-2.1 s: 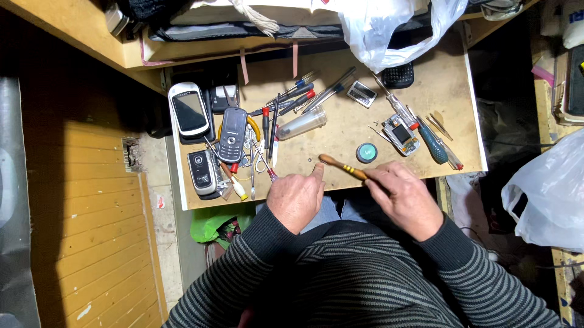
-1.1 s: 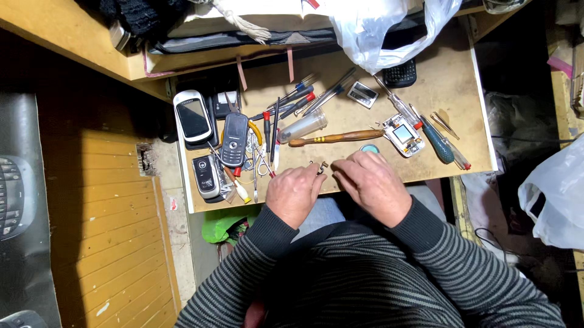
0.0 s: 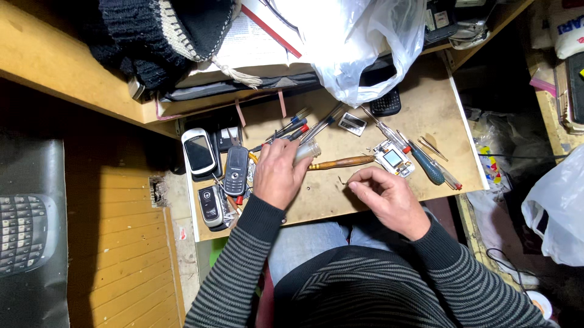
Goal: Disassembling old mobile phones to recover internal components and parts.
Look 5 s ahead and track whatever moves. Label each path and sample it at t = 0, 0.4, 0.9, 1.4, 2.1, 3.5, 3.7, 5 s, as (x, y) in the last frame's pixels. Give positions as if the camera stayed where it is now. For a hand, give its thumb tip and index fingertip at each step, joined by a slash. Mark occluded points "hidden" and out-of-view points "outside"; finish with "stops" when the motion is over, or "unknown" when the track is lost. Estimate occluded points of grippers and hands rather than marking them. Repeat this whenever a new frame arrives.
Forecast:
clear plastic tube: (301, 153) (304, 153) (311, 189) (331, 188) (327, 189) (317, 185) (314, 183) (281, 172)
tiny metal phone component: (343, 183) (361, 176) (375, 168) (348, 189) hidden hidden hidden hidden
silver flip phone screen half: (393, 159) (393, 159) (393, 159) (393, 159) (393, 159) (399, 159) (399, 159) (397, 138)
left hand: (308, 159)/(298, 144) (309, 162)/(302, 143) (313, 199)/(309, 178) (330, 197)/(326, 176) (329, 198)/(325, 176) (322, 197)/(316, 175) (319, 193)/(313, 171) (287, 184)/(279, 161)
right hand: (351, 184)/(348, 180) (367, 175)/(364, 172) (381, 171)/(380, 167) (357, 188)/(354, 184) (345, 209)/(339, 200) (423, 170)/(411, 157) (423, 172)/(410, 158) (403, 157)/(420, 128)

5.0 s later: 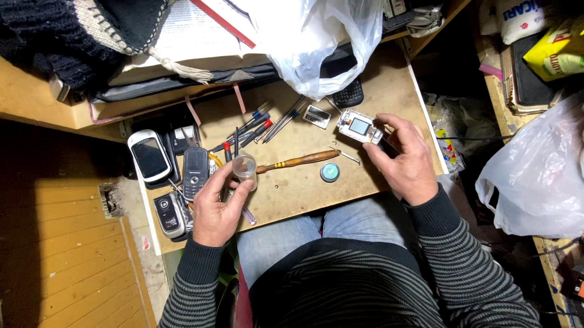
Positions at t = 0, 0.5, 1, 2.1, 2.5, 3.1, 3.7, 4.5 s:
clear plastic tube: (244, 169) (247, 169) (265, 186) (302, 215) (304, 214) (306, 215) (297, 244) (291, 232)
green and black round cap: (329, 171) (329, 171) (327, 172) (325, 206) (327, 206) (325, 201) (320, 240) (313, 224)
silver flip phone screen half: (360, 128) (341, 138) stops
left hand: (250, 183)/(240, 159) (254, 182)/(244, 159) (270, 198)/(262, 174) (311, 223)/(313, 200) (313, 224)/(314, 201) (313, 223)/(315, 200) (306, 253)/(314, 227) (302, 241)/(306, 215)
right hand: (367, 146)/(381, 116) (349, 153)/(350, 129) (323, 184)/(336, 164) (330, 225)/(321, 196) (332, 222)/(338, 202) (320, 209)/(333, 205) (284, 200)/(274, 187) (299, 191)/(303, 196)

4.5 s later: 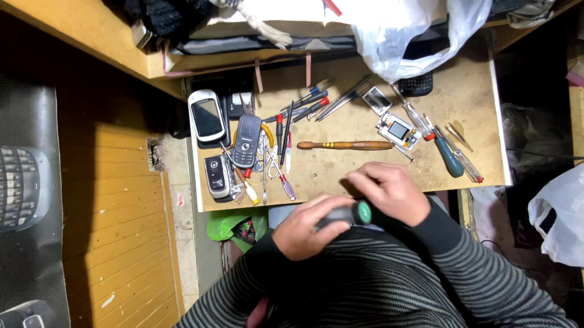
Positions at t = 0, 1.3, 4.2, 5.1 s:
clear plastic tube: (338, 216) (342, 125) stops
green and black round cap: (362, 212) (357, 126) (362, 123) (362, 123)
flip phone body with keypad: hidden hidden outside (334, 170)
left hand: (348, 227)/(355, 202) (346, 136)/(350, 116) (387, 178)/(397, 147) (337, 170)/(339, 140)
right hand: (350, 177)/(351, 183) (411, 181)/(412, 184) outside (343, 198)/(344, 161)

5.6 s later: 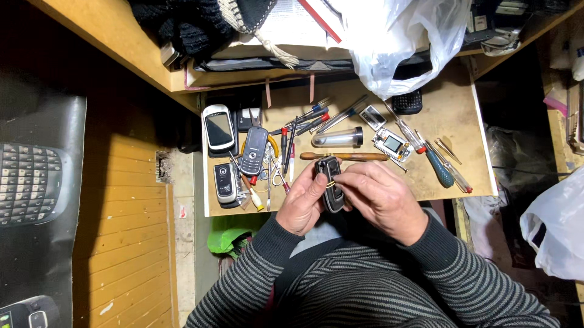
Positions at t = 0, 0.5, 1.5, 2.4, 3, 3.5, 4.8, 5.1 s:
flip phone body with keypad: (329, 185) (326, 187) (306, 175) (302, 169) (312, 167) (301, 162) (315, 170) (312, 170)
black phone cover with window: (334, 182) (331, 184) (307, 171) (303, 165) (313, 163) (302, 158) (334, 156) (332, 157)
yellow rubber band: (331, 183) (332, 189) (327, 186) (311, 201) (324, 191) hidden hidden hidden
left hand: (322, 175)/(336, 159) (318, 172)/(328, 160) (290, 155)/(316, 149) (288, 151)/(314, 142) (297, 147)/(318, 140) (284, 145)/(307, 135) (301, 152)/(319, 141) (297, 152)/(318, 141)
right hand: (339, 184)/(334, 177) (334, 189)/(339, 191) (332, 206)/(344, 209) (315, 226)/(317, 228) (323, 196)/(326, 174) (350, 192)/(353, 196) (339, 168)/(338, 165) (341, 166)/(342, 163)

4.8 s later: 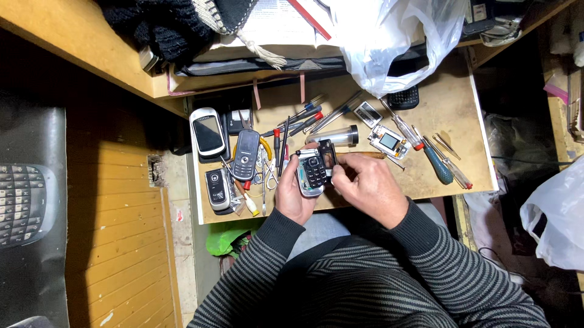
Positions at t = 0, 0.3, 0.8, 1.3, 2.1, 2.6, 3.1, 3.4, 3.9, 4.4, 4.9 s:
silver flip phone screen half: (389, 142) (389, 142) (388, 140) (388, 138) (378, 155) (353, 167) (330, 174) (317, 177) (334, 164) (351, 160) (365, 193)
right hand: (334, 171)/(333, 168) (336, 169)/(338, 166) (391, 154)/(391, 133) (389, 156)/(393, 128) (389, 170)/(386, 167) (361, 179)/(364, 168) (344, 194)/(344, 177) (331, 202)/(328, 179) (347, 182)/(346, 156) (360, 169)/(362, 156) (359, 162)/(348, 168)

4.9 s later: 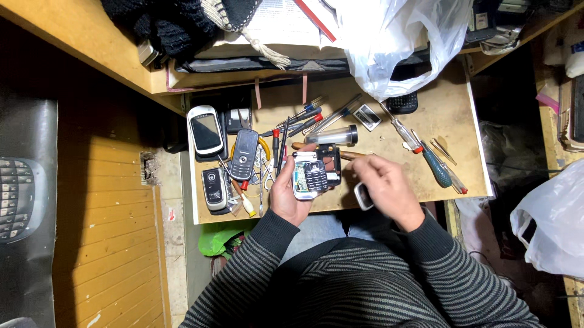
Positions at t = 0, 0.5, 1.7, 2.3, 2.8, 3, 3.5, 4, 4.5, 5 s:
silver flip phone screen half: (364, 195) (362, 196) (377, 195) (372, 187) (362, 186) (363, 182) (348, 174) (345, 174) (340, 172) (340, 173)
flip phone body with keypad: (307, 176) (308, 177) (313, 181) (317, 183) (309, 177) (308, 178) (317, 184) (308, 180) stops
black phone cover with window: (330, 164) (339, 162) (338, 169) (349, 175) (344, 167) (348, 162) (340, 153) (356, 149) (363, 148) (356, 159)
left hand: (291, 156)/(314, 145) (303, 161)/(316, 146) (325, 171)/(320, 152) (335, 180)/(329, 158) (326, 175)/(322, 151) (321, 170)/(320, 151) (336, 182)/(325, 158) (326, 179)/(320, 155) (321, 177)/(315, 153) (322, 176)/(318, 153)
right hand: (359, 164)/(348, 170) (351, 173)/(350, 174) (358, 169)/(349, 162) (358, 160)/(354, 152) (356, 158)/(352, 150) (364, 152)/(362, 142) (355, 150)/(357, 138) (374, 146)/(375, 144) (375, 158)/(376, 133) (359, 172)/(355, 170)

